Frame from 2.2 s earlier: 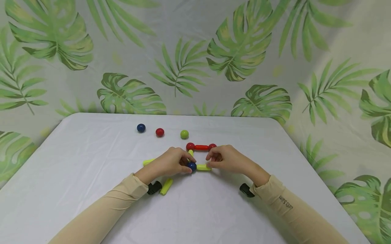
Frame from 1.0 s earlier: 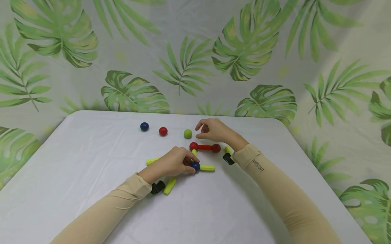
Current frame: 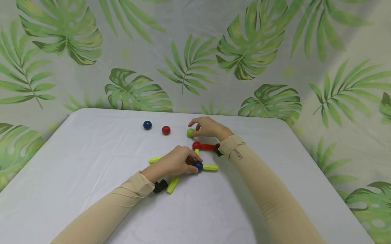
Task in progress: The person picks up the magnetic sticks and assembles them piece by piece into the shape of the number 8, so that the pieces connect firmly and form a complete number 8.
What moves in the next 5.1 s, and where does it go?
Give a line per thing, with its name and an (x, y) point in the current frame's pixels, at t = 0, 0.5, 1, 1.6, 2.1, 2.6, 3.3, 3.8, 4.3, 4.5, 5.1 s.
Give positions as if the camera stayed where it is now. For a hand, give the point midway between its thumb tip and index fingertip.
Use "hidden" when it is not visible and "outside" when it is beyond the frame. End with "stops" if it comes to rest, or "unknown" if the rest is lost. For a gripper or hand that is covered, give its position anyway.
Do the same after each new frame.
green magnetic ball: (191, 133) (191, 133) (194, 132) (201, 130) (209, 136) (215, 146) (224, 160) (225, 165) stops
right hand: (193, 131) (192, 133) (196, 132) (204, 131) (210, 138) (217, 147) (225, 160) (227, 166) stops

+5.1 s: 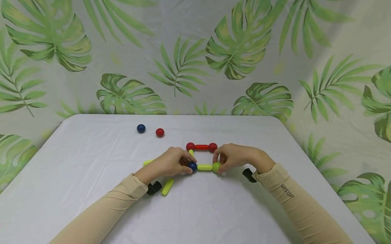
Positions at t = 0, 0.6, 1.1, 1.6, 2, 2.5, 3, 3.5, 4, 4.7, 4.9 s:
left hand: (197, 168) (198, 161) (196, 152) stops
right hand: (219, 169) (219, 169) (219, 169) (220, 168) (222, 160) (228, 148) (228, 148) (227, 149) stops

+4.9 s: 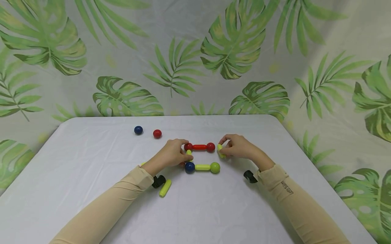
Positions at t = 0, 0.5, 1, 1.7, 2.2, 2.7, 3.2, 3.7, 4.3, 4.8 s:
yellow magnetic stick: (221, 150) (216, 152) (214, 154) (214, 154) (213, 155) (213, 155) (213, 155) (214, 153) (215, 155) hidden
left hand: (194, 150) (194, 150) (194, 150) (194, 150) (194, 151) (194, 150) (194, 149) (196, 147) (187, 143) (178, 159)
right hand: (222, 149) (218, 150) (216, 151) (216, 151) (216, 153) (216, 154) (216, 153) (218, 151) (213, 151) (203, 157)

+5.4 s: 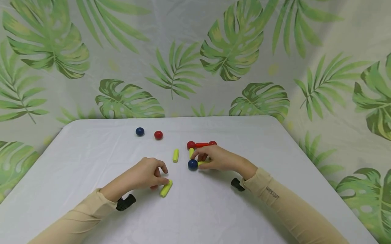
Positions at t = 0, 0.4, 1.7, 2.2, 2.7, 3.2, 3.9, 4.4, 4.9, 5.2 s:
yellow magnetic stick: (166, 188) (166, 189) (180, 184) (191, 181) (193, 178) stops
left hand: (171, 179) (172, 183) (184, 180) (194, 176) (196, 174) (197, 172) (196, 173) (196, 172) (185, 160) (172, 145)

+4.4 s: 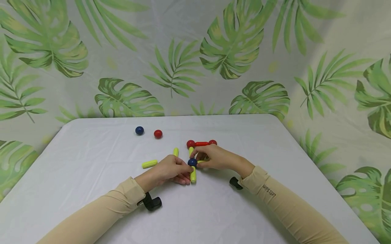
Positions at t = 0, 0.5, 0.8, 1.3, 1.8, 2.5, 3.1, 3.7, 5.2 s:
red magnetic ball: (158, 134) (158, 134) (158, 134) (158, 134) (158, 134) (159, 134) (159, 134) (162, 136) (190, 187)
left hand: (195, 171) (185, 159) (171, 145) (159, 130) (160, 131) (163, 132) (163, 134) (165, 137) (193, 186)

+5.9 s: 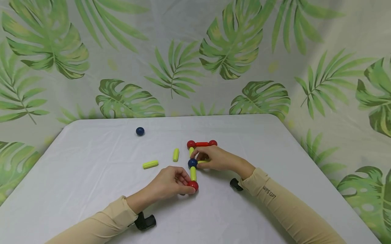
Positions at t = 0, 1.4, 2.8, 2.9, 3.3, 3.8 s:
right hand: (197, 163) (197, 163) (184, 149) (183, 149) (181, 149) (180, 150)

